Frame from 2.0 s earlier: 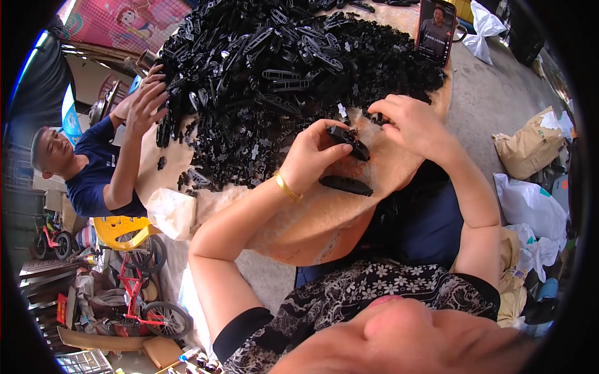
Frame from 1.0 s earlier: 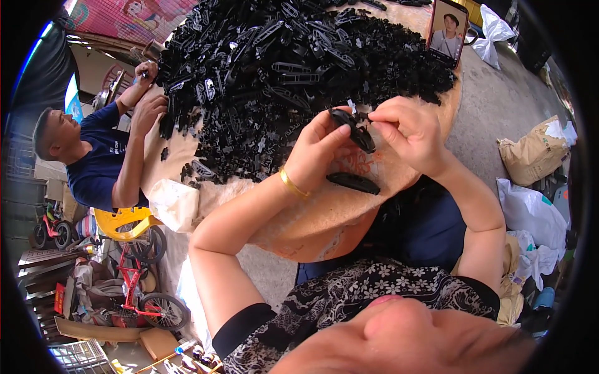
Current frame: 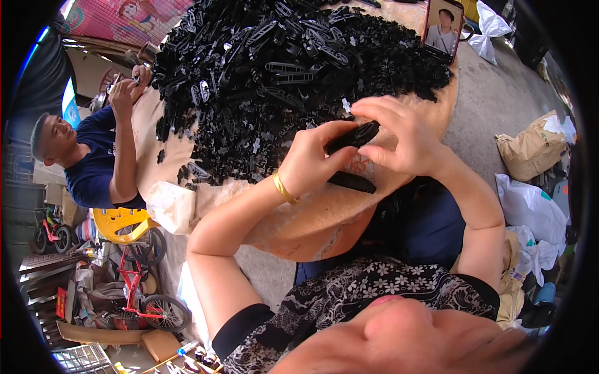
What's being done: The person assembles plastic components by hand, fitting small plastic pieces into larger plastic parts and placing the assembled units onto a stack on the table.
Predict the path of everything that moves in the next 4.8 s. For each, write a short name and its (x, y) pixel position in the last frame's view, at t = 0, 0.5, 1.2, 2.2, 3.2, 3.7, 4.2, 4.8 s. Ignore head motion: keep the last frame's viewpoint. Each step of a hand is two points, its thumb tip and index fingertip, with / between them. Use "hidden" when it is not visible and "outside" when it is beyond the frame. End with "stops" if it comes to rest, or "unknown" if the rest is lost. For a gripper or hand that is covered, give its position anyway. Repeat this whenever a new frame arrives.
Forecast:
black oblong plastic part: (354, 137) (380, 168) stops
black oblong plastic part: hidden hidden (306, 91) (339, 128) (336, 133) (341, 139) (350, 140) (357, 163)
small black plastic piece: hidden hidden (366, 123) (355, 127) hidden hidden hidden hidden
left hand: (351, 151)/(352, 124) (353, 153)/(358, 134) (315, 109)/(314, 89) (345, 135)/(347, 120) (332, 115)/(349, 115) (351, 140)/(355, 128) (348, 151)/(352, 127) (288, 91)/(290, 69)
right hand: (368, 139)/(363, 122) (375, 128)/(373, 112) (376, 124)/(376, 117) (368, 129)/(369, 125) (373, 127)/(368, 123) (368, 143)/(359, 133) (365, 145)/(359, 124) (359, 131)/(354, 120)

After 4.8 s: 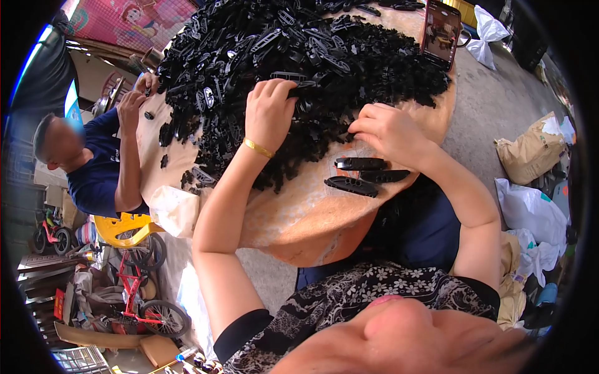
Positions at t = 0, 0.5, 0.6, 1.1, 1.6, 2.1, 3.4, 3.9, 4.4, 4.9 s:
black oblong plastic part: (298, 89) (328, 119) (335, 125) (336, 124) (342, 151) (354, 145) (359, 161) stops
black oblong plastic part: hidden hidden hidden hidden hidden hidden (273, 85) (337, 129) (339, 131) (343, 127)
left hand: (291, 99)/(292, 77) (332, 129)/(331, 109) (339, 134)/(340, 117) (340, 133)/(344, 123) (337, 126)/(353, 132) (348, 153)/(353, 127) (276, 101)/(275, 87) (346, 138)/(337, 108) (351, 139)/(343, 123) (328, 113)/(345, 112)
right hand: (360, 138)/(355, 128) (369, 117)/(368, 111) (367, 119)/(366, 112) (360, 126)/(357, 120) (370, 140)/(361, 137) (364, 146)/(358, 126) (379, 121)/(377, 111) (366, 124)/(367, 117) (362, 136)/(365, 130) (367, 129)/(368, 121)

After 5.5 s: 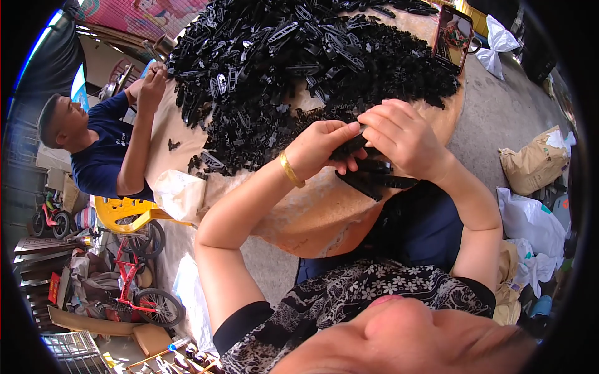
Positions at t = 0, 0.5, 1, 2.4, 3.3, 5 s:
black oblong plastic part: (349, 146) (358, 133) (378, 128) (373, 148) stops
black oblong plastic part: hidden hidden hidden (341, 111) (358, 129) (351, 148)
left hand: (356, 123)/(359, 138) (360, 144)/(362, 126) (320, 99)/(337, 86) (336, 108)/(340, 91) (366, 141)/(363, 119) (356, 126)/(368, 135)
right hand: (375, 142)/(372, 130) (374, 142)/(368, 120) (389, 132)/(382, 120) (400, 114)/(403, 106) (373, 128)/(374, 116) (378, 145)/(370, 138)

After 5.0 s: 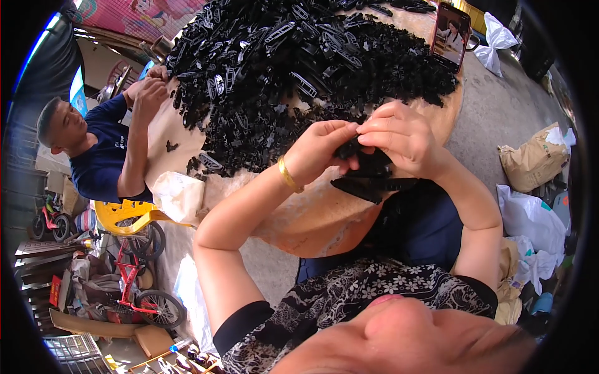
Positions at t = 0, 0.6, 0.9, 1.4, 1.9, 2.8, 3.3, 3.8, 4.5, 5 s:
black oblong plastic part: (349, 148) (363, 132) (375, 113) (373, 135) stops
black oblong plastic part: (304, 84) (304, 84) (304, 84) (315, 85) (334, 100) (348, 122) (354, 134) (355, 133) (379, 140) hidden
black oblong plastic part: hidden hidden hidden hidden hidden hidden hidden hidden (352, 61) (329, 93)
left hand: (354, 125)/(367, 134) (360, 143)/(364, 121) (343, 114)/(351, 93) (304, 97)/(314, 84) (317, 93)/(323, 84) (356, 132)/(353, 112) (347, 116)/(360, 116) (359, 136)/(362, 128) (369, 165)/(381, 146) (322, 96)/(334, 99)
right hand: (377, 144)/(369, 137) (374, 141)/(367, 115) (378, 120)/(374, 103) (378, 110)/(378, 96) (390, 116)/(384, 109) (371, 127)/(371, 122) (375, 142)/(367, 137) (379, 138)/(371, 126) (357, 75)/(358, 54) (355, 118)/(349, 111)

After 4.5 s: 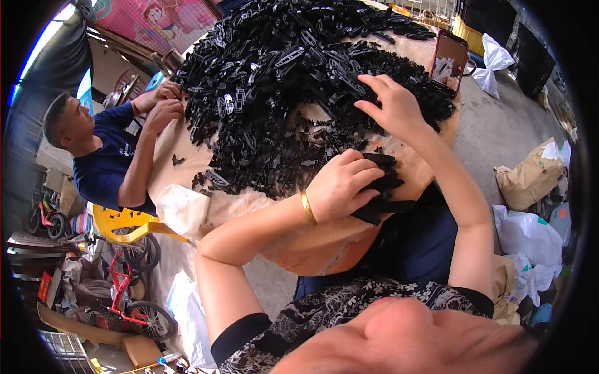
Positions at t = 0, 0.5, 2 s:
black oblong plastic part: (356, 89) (334, 119) (342, 134)
left hand: (369, 188)/(381, 170) (327, 121)/(338, 125) (348, 146)/(349, 127)
right hand: (360, 102)/(361, 82) (357, 143)/(352, 136) (384, 113)/(385, 107)

